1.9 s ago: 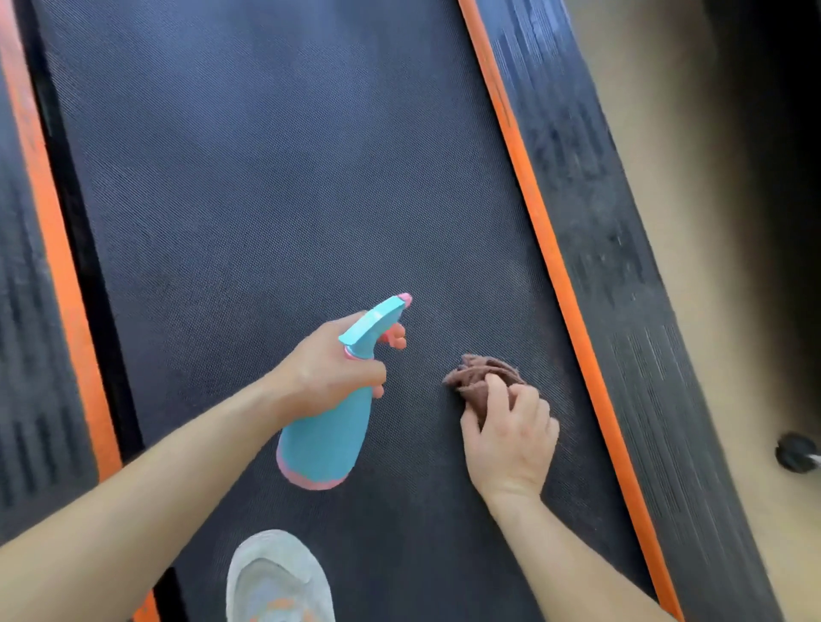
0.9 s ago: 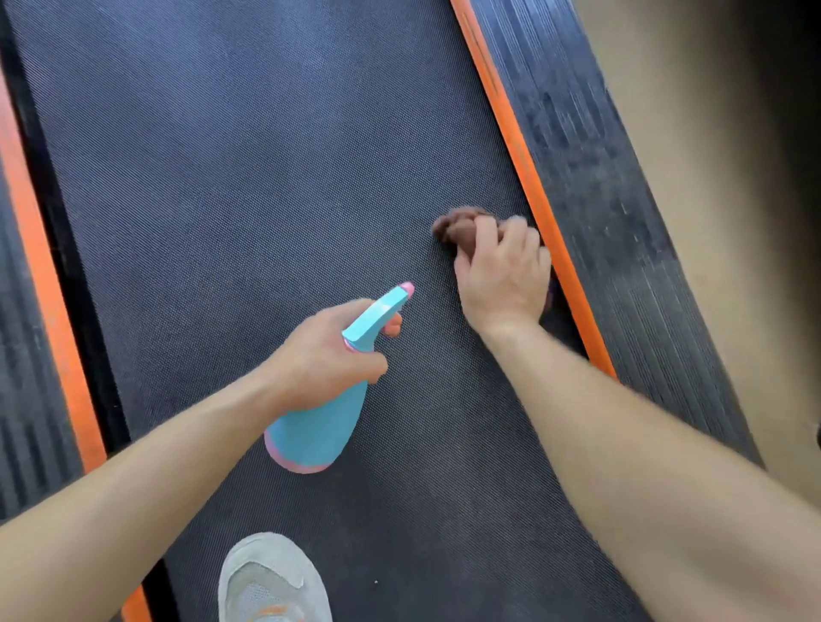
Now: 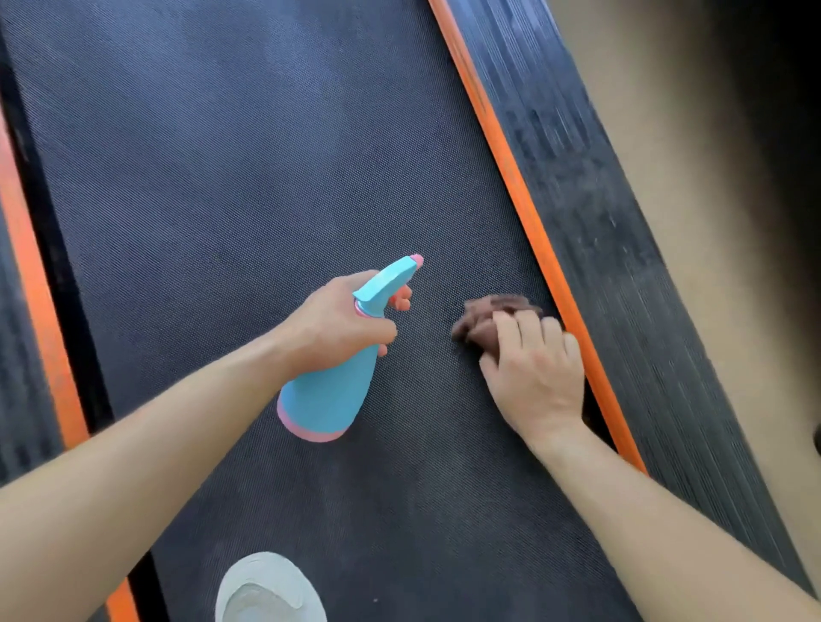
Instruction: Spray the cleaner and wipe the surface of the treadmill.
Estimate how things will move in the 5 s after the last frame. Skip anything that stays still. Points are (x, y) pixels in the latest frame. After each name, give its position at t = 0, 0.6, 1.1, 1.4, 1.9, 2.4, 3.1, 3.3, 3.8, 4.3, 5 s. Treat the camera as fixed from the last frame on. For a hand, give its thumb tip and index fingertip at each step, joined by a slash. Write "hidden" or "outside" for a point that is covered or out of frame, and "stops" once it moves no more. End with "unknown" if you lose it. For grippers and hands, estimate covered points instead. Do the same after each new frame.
light blue spray bottle with pink trim: (343, 359) (322, 351) (273, 385) (259, 405) (240, 414) (227, 416) (271, 379) (312, 348) (366, 334) (354, 333) (97, 534)
crumpled brown cloth: (500, 324) (459, 376) (425, 366) (386, 246) (364, 252) (337, 291) (411, 326) (444, 385) (521, 394) (482, 293) (315, 360)
left hand: (388, 338)/(416, 293) (363, 332)/(387, 289) (314, 358)/(339, 318) (299, 379)/(327, 329) (280, 381)/(299, 329) (260, 384)/(280, 327) (309, 354)/(335, 303) (351, 325)/(378, 272) (412, 321)/(440, 290) (402, 320)/(428, 283) (158, 489)/(185, 416)
right hand: (495, 353)/(511, 328) (438, 394)/(460, 371) (403, 380)/(430, 369) (368, 253)/(402, 241) (346, 254)/(378, 243) (314, 299)/(343, 287) (398, 339)/(423, 330) (429, 393)/(451, 380) (507, 400)/(530, 394) (469, 300)/(492, 299) (301, 376)/(328, 367)

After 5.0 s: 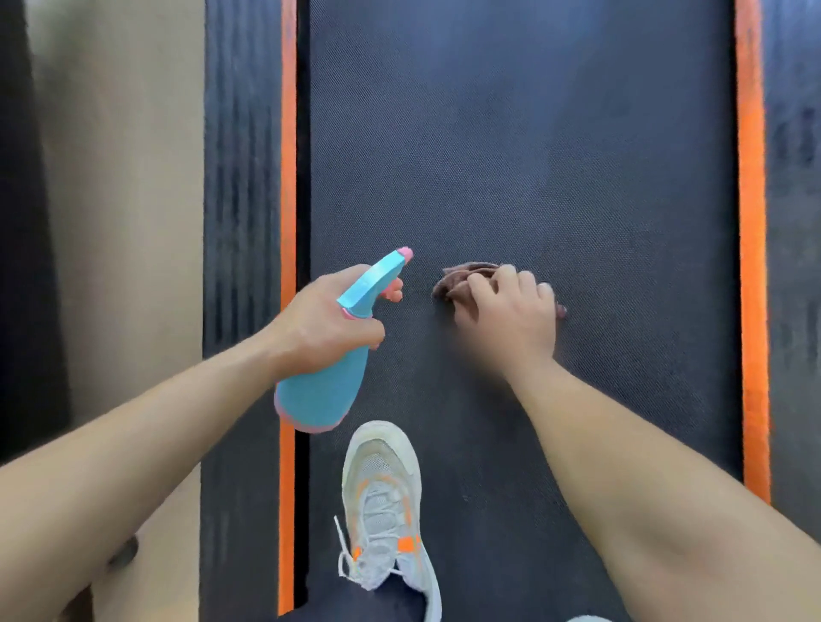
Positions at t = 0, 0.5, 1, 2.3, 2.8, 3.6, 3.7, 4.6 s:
light blue spray bottle with pink trim: (335, 351) (348, 348) (357, 401) (328, 424) (320, 427) (298, 421) (299, 423) (254, 402)
crumpled brown cloth: (480, 289) (478, 288) (477, 289) (424, 259) (424, 261) (414, 411) (404, 394) (359, 363)
left hand: (379, 338)/(406, 292) (382, 335)/(404, 298) (388, 377)/(407, 330) (350, 401)/(365, 355) (345, 402)/(356, 359) (319, 397)/(331, 352) (319, 399)/(332, 358) (274, 374)/(276, 337)
right hand: (465, 298)/(488, 299) (462, 295)/(486, 292) (462, 298)/(486, 295) (411, 269)/(433, 251) (412, 274)/(432, 251) (406, 434)/(417, 414) (397, 411)/(408, 388) (354, 382)/(362, 365)

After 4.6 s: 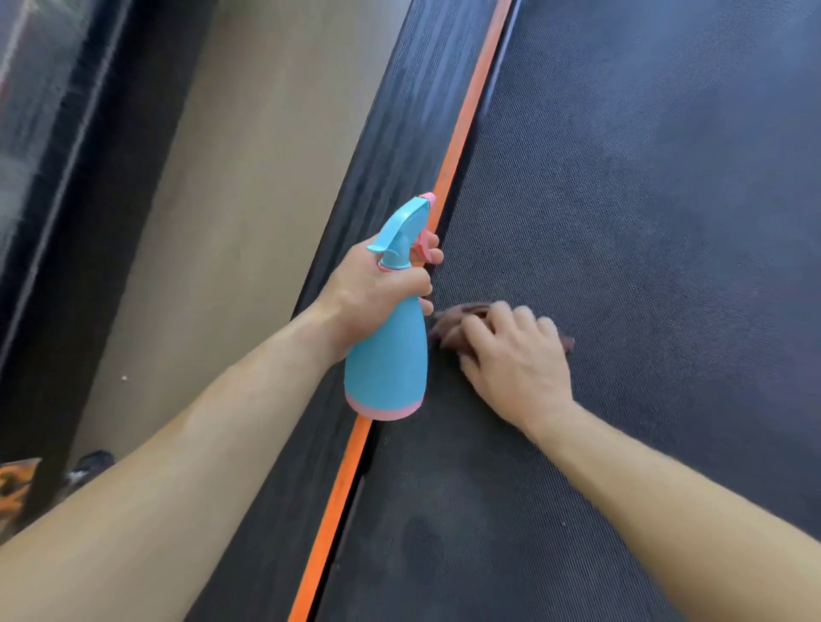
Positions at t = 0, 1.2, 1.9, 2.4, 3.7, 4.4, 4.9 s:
light blue spray bottle with pink trim: (389, 315) (374, 314) (362, 283) (322, 338) (363, 615) (301, 617) (281, 599)
crumpled brown cloth: (480, 328) (488, 265) (471, 214) (450, 271) (523, 512) (440, 375) (432, 365)
left hand: (426, 290)/(441, 250) (405, 282)/(425, 246) (400, 252)/(410, 208) (354, 304)/(370, 258) (408, 573)/(420, 541) (342, 576)/(359, 515) (327, 561)/(344, 504)
right hand: (466, 348)/(483, 332) (479, 277)/(498, 260) (454, 226)/(471, 211) (440, 277)/(453, 257) (516, 543)/(530, 516) (430, 391)/(450, 375) (429, 379)/(448, 361)

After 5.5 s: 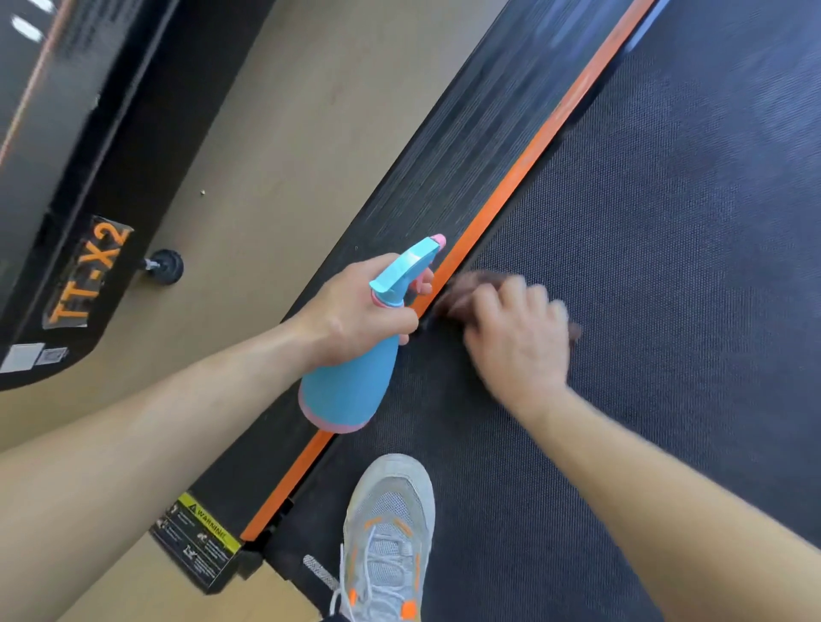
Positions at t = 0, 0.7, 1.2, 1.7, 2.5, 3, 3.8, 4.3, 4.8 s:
light blue spray bottle with pink trim: (363, 342) (376, 330) (416, 334) (561, 302) (778, 382) (782, 481) (786, 411) (809, 429) (791, 424)
crumpled brown cloth: (485, 299) (477, 354) (513, 368) (595, 404) outside (724, 564) outside outside outside
left hand: (406, 327)/(430, 293) (416, 309)/(438, 279) (463, 320)/(486, 270) (621, 306)/(656, 270) outside outside outside outside outside
right hand: (482, 320)/(497, 308) (477, 366)/(484, 347) (513, 384)/(523, 362) (586, 428)/(604, 405) (814, 463)/outside (702, 561)/(722, 575) outside outside outside

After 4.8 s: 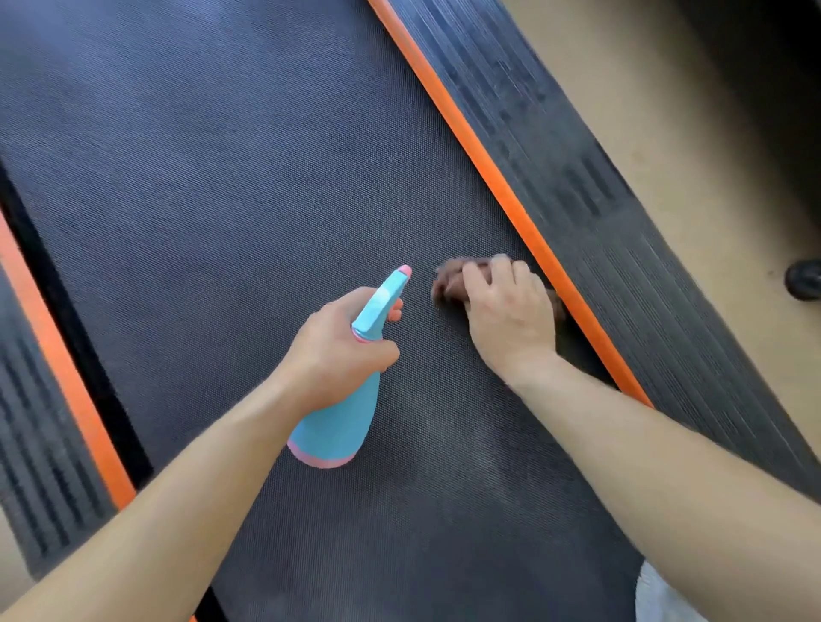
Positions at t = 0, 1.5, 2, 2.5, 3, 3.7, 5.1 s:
light blue spray bottle with pink trim: (346, 376) (385, 367) (388, 402) (316, 541) (320, 558) (425, 533) (389, 516)
crumpled brown cloth: (475, 283) (481, 416) (502, 354) (445, 378) (468, 382) (546, 476) (516, 366)
left hand: (385, 348)/(403, 312) (431, 348)/(452, 306) (436, 387)/(462, 355) (365, 516)/(392, 468) (357, 537)/(382, 485) (480, 514)/(499, 497) (439, 496)/(461, 465)
right hand: (482, 289)/(483, 276) (483, 434)/(487, 411) (487, 368)/(507, 357) (437, 389)/(456, 375) (460, 395)/(482, 385) (537, 494)/(557, 479) (508, 383)/(529, 374)

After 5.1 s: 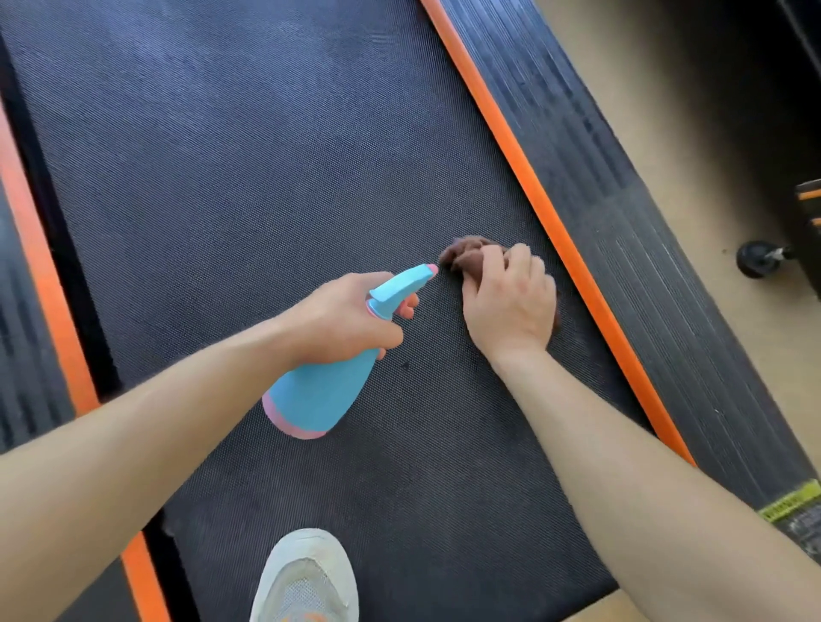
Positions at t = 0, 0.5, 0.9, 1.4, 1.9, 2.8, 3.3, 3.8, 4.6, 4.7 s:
light blue spray bottle with pink trim: (339, 355) (316, 368) (303, 379) (291, 376) (261, 390) (315, 389) (364, 393) (421, 611) (341, 606) (337, 607)
crumpled brown cloth: (481, 262) (466, 308) (461, 290) (436, 283) (408, 276) (504, 323) (505, 312) (558, 472) (469, 428) (467, 429)
left hand: (391, 342)/(416, 316) (368, 357)/(398, 322) (359, 363)/(380, 334) (343, 359)/(372, 323) (316, 369)/(340, 340) (374, 377)/(401, 347) (417, 374)/(444, 345) (488, 551)/(508, 504) (364, 550)/(366, 480) (355, 548)/(357, 486)
right hand: (472, 277)/(492, 271) (458, 321)/(474, 310) (452, 309)/(471, 300) (429, 301)/(449, 289) (396, 297)/(414, 284) (494, 341)/(515, 332) (500, 332)/(520, 325) (550, 484)/(571, 463) (461, 451)/(484, 440) (459, 447)/(484, 438)

